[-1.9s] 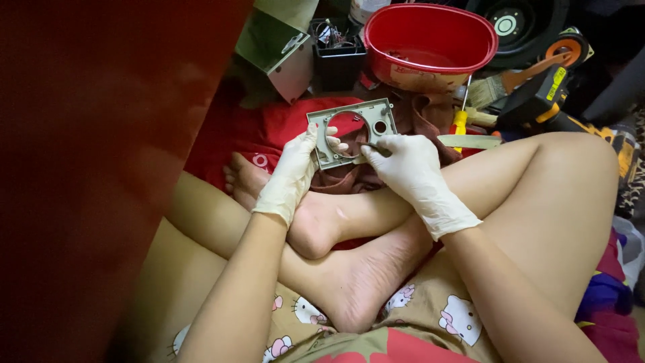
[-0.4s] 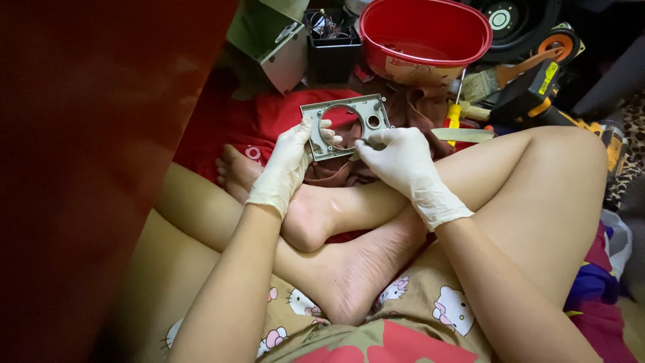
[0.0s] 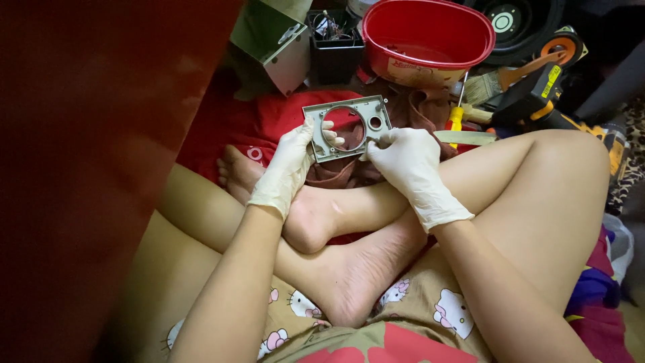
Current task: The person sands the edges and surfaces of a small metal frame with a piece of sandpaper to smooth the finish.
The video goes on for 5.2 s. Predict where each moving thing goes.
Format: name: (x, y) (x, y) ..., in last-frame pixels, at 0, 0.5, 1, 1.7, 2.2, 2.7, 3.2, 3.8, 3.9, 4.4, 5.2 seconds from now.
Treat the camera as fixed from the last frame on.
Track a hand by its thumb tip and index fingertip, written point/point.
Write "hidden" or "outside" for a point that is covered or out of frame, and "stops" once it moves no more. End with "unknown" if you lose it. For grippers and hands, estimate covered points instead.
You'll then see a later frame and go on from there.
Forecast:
small metal frame with round holes: (348, 129) (348, 129) (347, 128) (347, 128) (348, 128) (346, 128) (341, 141) (341, 133) (345, 128) (374, 114) (360, 139)
small piece of sandpaper: (381, 144) (385, 141) (383, 140) (386, 138) (379, 145) (404, 128) (389, 123) (382, 119) (387, 110) (432, 95) (443, 86)
left hand: (311, 113)/(323, 120) (311, 112)/(322, 119) (313, 110)/(322, 119) (313, 112)/(322, 119) (312, 112)/(322, 119) (307, 111)/(321, 121) (292, 108)/(322, 124) (287, 107)/(315, 116) (284, 107)/(318, 113) (298, 101)/(352, 131) (335, 146)/(317, 101)
right hand: (371, 148)/(376, 149) (376, 143)/(380, 141) (369, 142)/(375, 138) (372, 142)/(379, 138) (364, 147)/(369, 145) (384, 124)/(392, 128) (372, 132)/(384, 141) (377, 127)/(383, 114) (385, 114)/(391, 103) (428, 101)/(433, 77) (430, 88)/(438, 91)

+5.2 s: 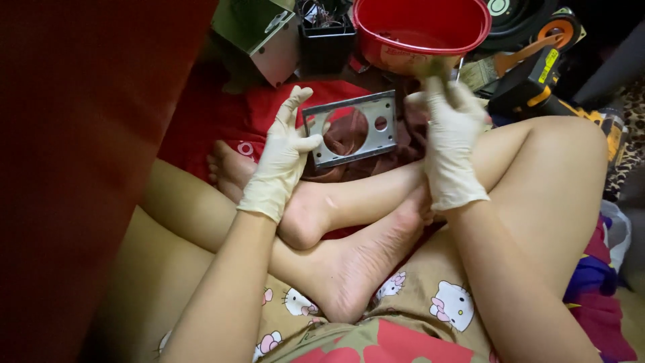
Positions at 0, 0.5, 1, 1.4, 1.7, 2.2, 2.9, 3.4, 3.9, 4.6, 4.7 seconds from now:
small piece of sandpaper: (434, 73) (391, 111) (378, 114) (379, 108) (385, 102) (382, 106) (384, 104) (383, 106) (383, 106) (378, 107) (385, 107)
left hand: (324, 138)/(304, 92) (315, 119)/(311, 106) stops
right hand: (421, 76)/(429, 78) (375, 122)/(392, 116) (383, 115)/(389, 107) (384, 108)/(395, 108) (387, 105)/(400, 105) (387, 107)/(395, 111) (387, 103)/(389, 84) (386, 104)/(388, 85) (385, 105)/(387, 87) (381, 108)/(382, 88) (390, 104)/(391, 84)

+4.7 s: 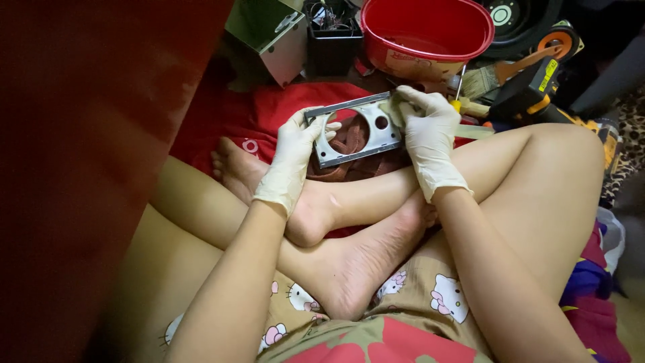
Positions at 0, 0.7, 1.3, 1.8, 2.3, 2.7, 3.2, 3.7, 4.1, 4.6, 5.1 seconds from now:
small piece of sandpaper: (393, 109) (393, 108) (388, 110) (388, 110) (388, 86) (386, 94) (380, 97) stops
right hand: (398, 106)/(400, 87) (398, 105)/(400, 86) (391, 107)/(391, 90) (390, 106)/(390, 89) (400, 80)/(398, 63) (392, 86)/(392, 77) (382, 89)/(382, 83) stops

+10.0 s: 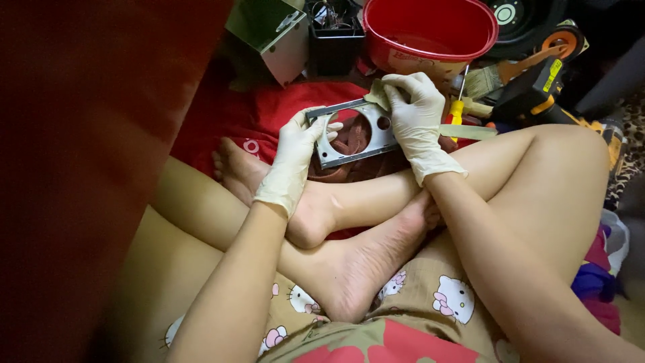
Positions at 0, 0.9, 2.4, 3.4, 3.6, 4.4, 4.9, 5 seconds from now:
small piece of sandpaper: (377, 96) (378, 97) (381, 94) (369, 101) (371, 99) (369, 99) (372, 98) (365, 103)
right hand: (382, 87)/(380, 82) (382, 88)/(382, 83) (387, 87)/(387, 80) (370, 93)/(370, 87) (374, 92)/(374, 86) (373, 91)/(371, 85) (377, 90)/(375, 84) (366, 97)/(364, 90)

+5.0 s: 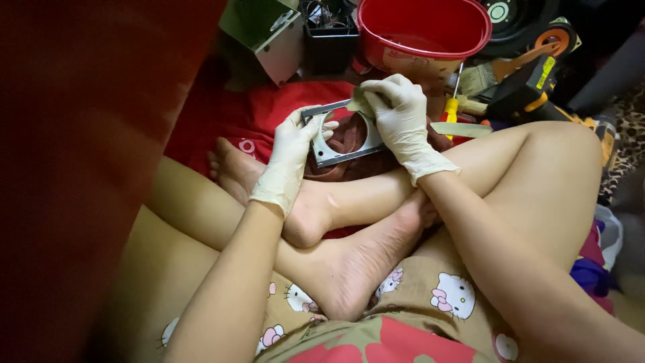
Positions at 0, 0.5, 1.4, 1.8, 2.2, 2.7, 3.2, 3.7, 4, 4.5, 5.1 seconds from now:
small piece of sandpaper: (361, 102) (364, 99) (361, 102) (364, 99) (366, 96) (373, 93) (366, 97) (365, 99) (363, 99) (363, 99) (358, 96)
right hand: (362, 96)/(360, 89) (369, 91)/(367, 86) (365, 92)/(364, 86) (368, 91)/(366, 85) (372, 88)/(370, 82) (377, 86)/(377, 79) (370, 90)/(369, 86) (370, 91)/(368, 86) (367, 91)/(365, 85) (368, 93)/(366, 86) (362, 87)/(361, 82)

